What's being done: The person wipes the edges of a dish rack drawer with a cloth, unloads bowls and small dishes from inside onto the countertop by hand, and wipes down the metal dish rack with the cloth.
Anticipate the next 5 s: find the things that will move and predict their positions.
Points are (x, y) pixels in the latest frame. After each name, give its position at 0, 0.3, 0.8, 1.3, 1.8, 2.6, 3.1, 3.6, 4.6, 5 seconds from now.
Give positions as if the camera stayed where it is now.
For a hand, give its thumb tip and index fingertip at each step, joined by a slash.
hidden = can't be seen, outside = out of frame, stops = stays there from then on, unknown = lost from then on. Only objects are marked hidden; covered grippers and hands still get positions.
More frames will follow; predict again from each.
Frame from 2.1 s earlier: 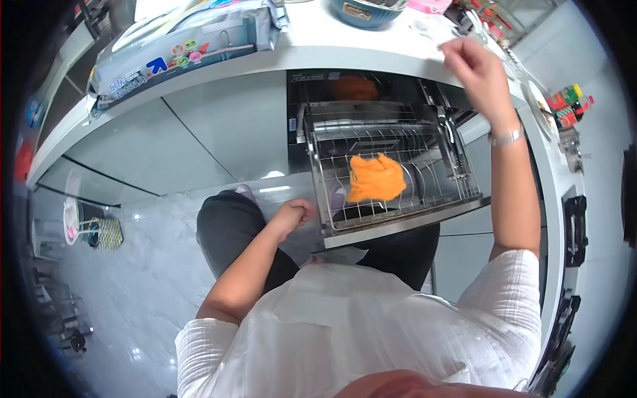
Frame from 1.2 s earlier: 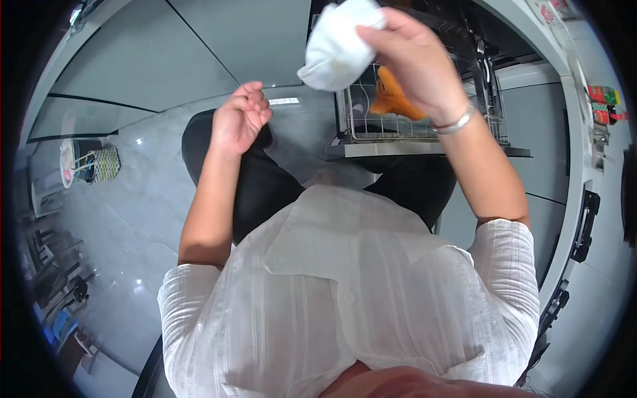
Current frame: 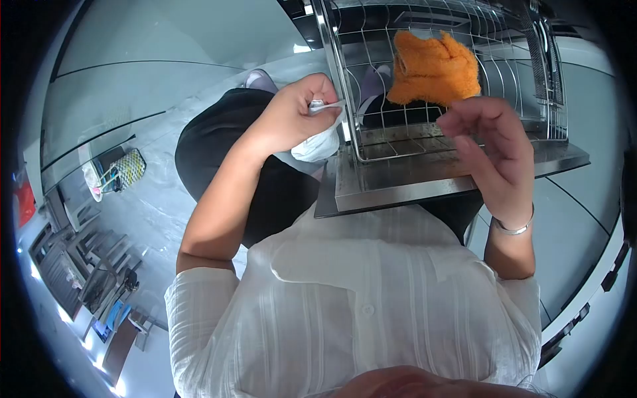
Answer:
white wet wipe: (318, 137) (319, 124) (318, 140) (319, 128) (322, 146) (323, 136) (319, 124) (321, 136) (317, 132) (327, 153)
left hand: (335, 114)/(332, 107) (337, 95)/(330, 92) (339, 109)/(332, 106) (333, 98)/(326, 94) (338, 118)/(332, 112) (338, 113)/(332, 105) (333, 98)/(327, 90) (333, 113)/(329, 105) (340, 97)/(330, 90) (342, 133)/(338, 122)

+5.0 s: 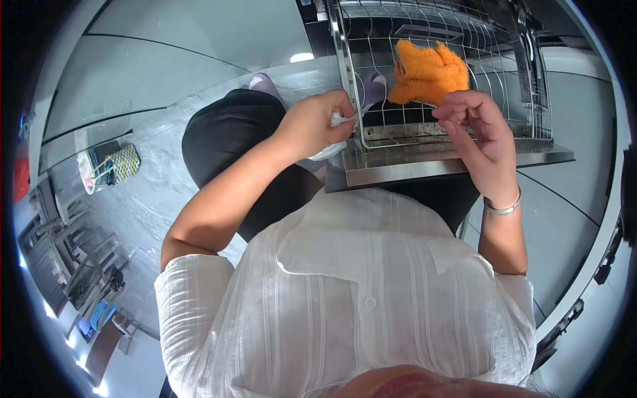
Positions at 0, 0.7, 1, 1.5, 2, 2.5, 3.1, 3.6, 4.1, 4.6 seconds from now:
white wet wipe: (330, 145) (304, 98) (456, 31) hidden hidden hidden hidden hidden hidden hidden
orange cloth: (429, 73) (429, 73) (429, 73) (429, 73) (422, 74) (388, 35) (426, 34) (364, 20) (373, 120) (397, 121)
left hand: (348, 125)/(345, 114) (321, 58)/(310, 55) unknown
right hand: (450, 126)/(447, 100) (454, 126)/(455, 98) (450, 129)/(452, 105) (464, 140)/(464, 115) (458, 86)/(453, 59) (402, 38)/(398, 19) (422, 24)/(410, 11) (344, 7)/(347, 1) (372, 132)/(358, 117) (413, 120)/(394, 112)

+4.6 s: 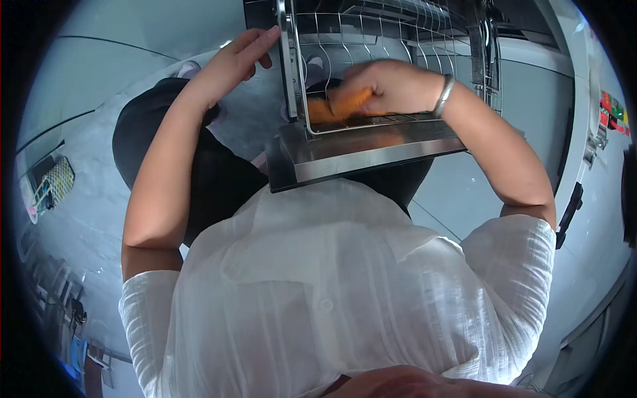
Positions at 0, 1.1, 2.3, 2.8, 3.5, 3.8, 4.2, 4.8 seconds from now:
orange cloth: (338, 105) (404, 189) (309, 92) (350, 88) (337, 88) (343, 93) (358, 91) (359, 92)
left hand: (274, 33)/(277, 41) (292, 41)/(289, 69) (295, 34)/(302, 60) (297, 31)/(305, 59) (294, 26)/(301, 54) (288, 28)/(300, 59) (290, 28)/(300, 58) (300, 25)/(311, 54)
right hand: (362, 106)/(340, 98) (407, 185)/(397, 171) (346, 92)/(336, 78) (354, 92)/(341, 75) (369, 87)/(347, 68) (369, 83)/(341, 63) (389, 81)/(345, 58) (389, 79)/(361, 71)

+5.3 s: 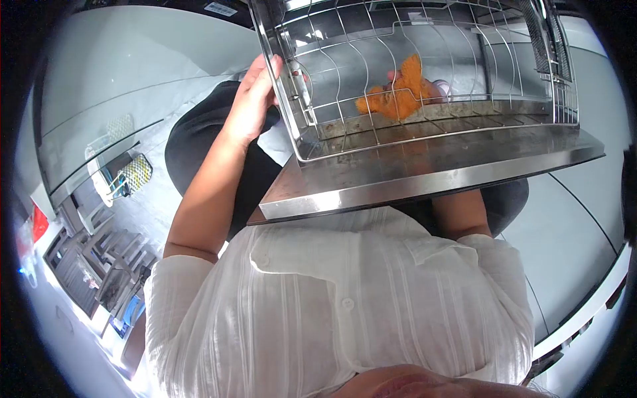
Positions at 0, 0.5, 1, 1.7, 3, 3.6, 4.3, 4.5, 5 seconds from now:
orange cloth: (398, 96) (394, 93) (388, 93) (410, 142) (424, 53) stops
left hand: (273, 57)/(294, 59) (271, 67)/(270, 46) (279, 67)/(274, 38) (275, 61)/(272, 35) (279, 80)/(277, 49) (275, 70)/(271, 43) stops
right hand: (422, 79)/(385, 74) (419, 70)/(384, 71) (418, 80)/(388, 68) (442, 110)/(423, 104) (552, 42)/(554, 39) (555, 45)/(556, 52) (555, 37)/(553, 47) stops

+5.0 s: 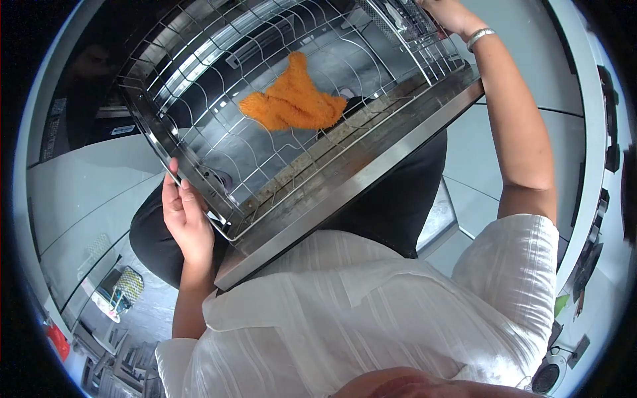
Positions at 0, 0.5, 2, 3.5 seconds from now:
orange cloth: (293, 99) (293, 99) (301, 111) (356, 92)
left hand: (184, 182)/(175, 160) (184, 183)/(176, 160) (185, 183)/(169, 161) (351, 104)/(363, 50)
right hand: outside/(418, 10) (421, 1)/(424, 16) (289, 117)/(273, 105) (532, 116)/(530, 93)

